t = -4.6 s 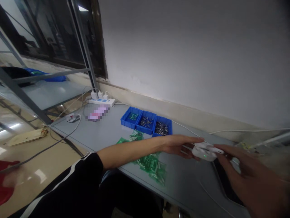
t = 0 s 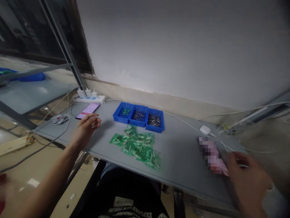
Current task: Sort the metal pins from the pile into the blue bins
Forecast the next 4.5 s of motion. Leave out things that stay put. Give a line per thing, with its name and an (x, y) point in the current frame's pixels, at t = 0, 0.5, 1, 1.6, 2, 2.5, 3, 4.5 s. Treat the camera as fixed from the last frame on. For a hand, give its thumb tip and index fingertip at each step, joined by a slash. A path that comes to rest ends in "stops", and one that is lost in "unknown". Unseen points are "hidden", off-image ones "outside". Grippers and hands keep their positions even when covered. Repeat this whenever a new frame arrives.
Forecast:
small green bag of pins: (116, 139) (117, 140) (114, 140) (138, 122) (142, 123) (143, 124) (143, 122) (124, 110)
left hand: (97, 118)/(97, 116) (125, 145)/(129, 138) (112, 141)/(118, 139) (140, 124)/(141, 116) (139, 126)/(139, 119) (138, 124)/(141, 121) (139, 123)/(142, 119) (142, 128)/(144, 126)
right hand: (229, 152)/(231, 156) (155, 149)/(153, 149) (138, 135)/(138, 137) (146, 126)/(139, 125) (146, 125)/(147, 123) (148, 125)/(146, 123) (149, 122)/(150, 118) unknown

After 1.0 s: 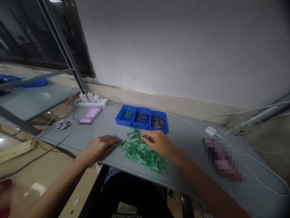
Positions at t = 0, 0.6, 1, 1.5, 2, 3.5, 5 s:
small green bag of pins: (118, 144) (142, 126) (147, 127) (147, 128) (148, 126) (127, 114) (127, 114)
left hand: (116, 146)/(122, 143) (144, 127)/(145, 119) (144, 129)/(143, 123) (143, 127)/(145, 124) (143, 127)/(146, 122) (146, 131)/(148, 129) (150, 145)/(149, 148)
right hand: (142, 139)/(142, 141) (150, 129)/(144, 129) (151, 128)/(151, 126) (153, 128)/(150, 126) (153, 125)/(154, 121) unknown

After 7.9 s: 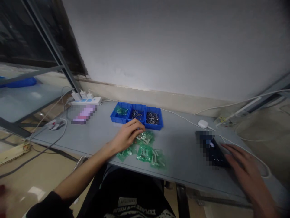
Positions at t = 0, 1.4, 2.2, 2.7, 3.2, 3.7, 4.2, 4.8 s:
small green bag of pins: (144, 136) (144, 136) (144, 135) (145, 134) (146, 131) (146, 135) (146, 133) (147, 127)
left hand: (142, 130)/(145, 132) (141, 129)/(144, 131) (142, 129)/(144, 131) (143, 130)/(146, 130) (146, 137)/(146, 128) (144, 132)/(144, 132) (143, 132)/(144, 132) (141, 130)/(148, 126)
right hand: (225, 156)/(221, 146) (224, 158)/(221, 157) (224, 156)/(218, 151) (217, 153)/(213, 143) (216, 153)/(208, 145) (219, 153)/(217, 144) (220, 160)/(222, 145) (220, 162)/(221, 147)

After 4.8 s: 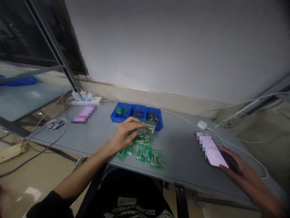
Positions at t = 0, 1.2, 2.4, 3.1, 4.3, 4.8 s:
small green bag of pins: (147, 128) (142, 132) (141, 130) (143, 131) (144, 136) (148, 128)
left hand: (141, 130)/(149, 127) (141, 132)/(138, 126) (142, 131)/(143, 128) (140, 128)/(142, 128) (145, 135)/(145, 134) (142, 130)/(147, 128)
right hand: (219, 162)/(220, 147) (219, 162)/(218, 149) (218, 158)/(219, 150) (219, 158)/(216, 152) (232, 157)/(221, 159) (226, 157)/(226, 152)

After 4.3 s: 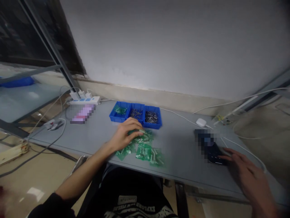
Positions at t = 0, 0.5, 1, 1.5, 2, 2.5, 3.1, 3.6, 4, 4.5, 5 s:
small green bag of pins: (142, 134) (145, 126) (142, 135) (140, 132) (139, 122) (132, 129) (119, 110) (122, 112) stops
left hand: (144, 134)/(144, 133) (141, 128)/(146, 127) (143, 133)/(144, 131) (141, 129)/(141, 129) (132, 124)/(142, 124) (139, 128)/(141, 127) (119, 104)/(118, 102) (125, 113)/(124, 114) (131, 121)/(133, 119) (141, 142)/(144, 135) (145, 156)/(147, 144)
right hand: (230, 153)/(220, 156) (225, 154)/(224, 149) (222, 156)/(217, 153) (224, 155)/(218, 153) (226, 155)/(217, 152) (225, 155)/(217, 152) (225, 155)/(217, 153) (226, 154)/(217, 154) (225, 156)/(215, 154) (224, 155)/(215, 152) unknown

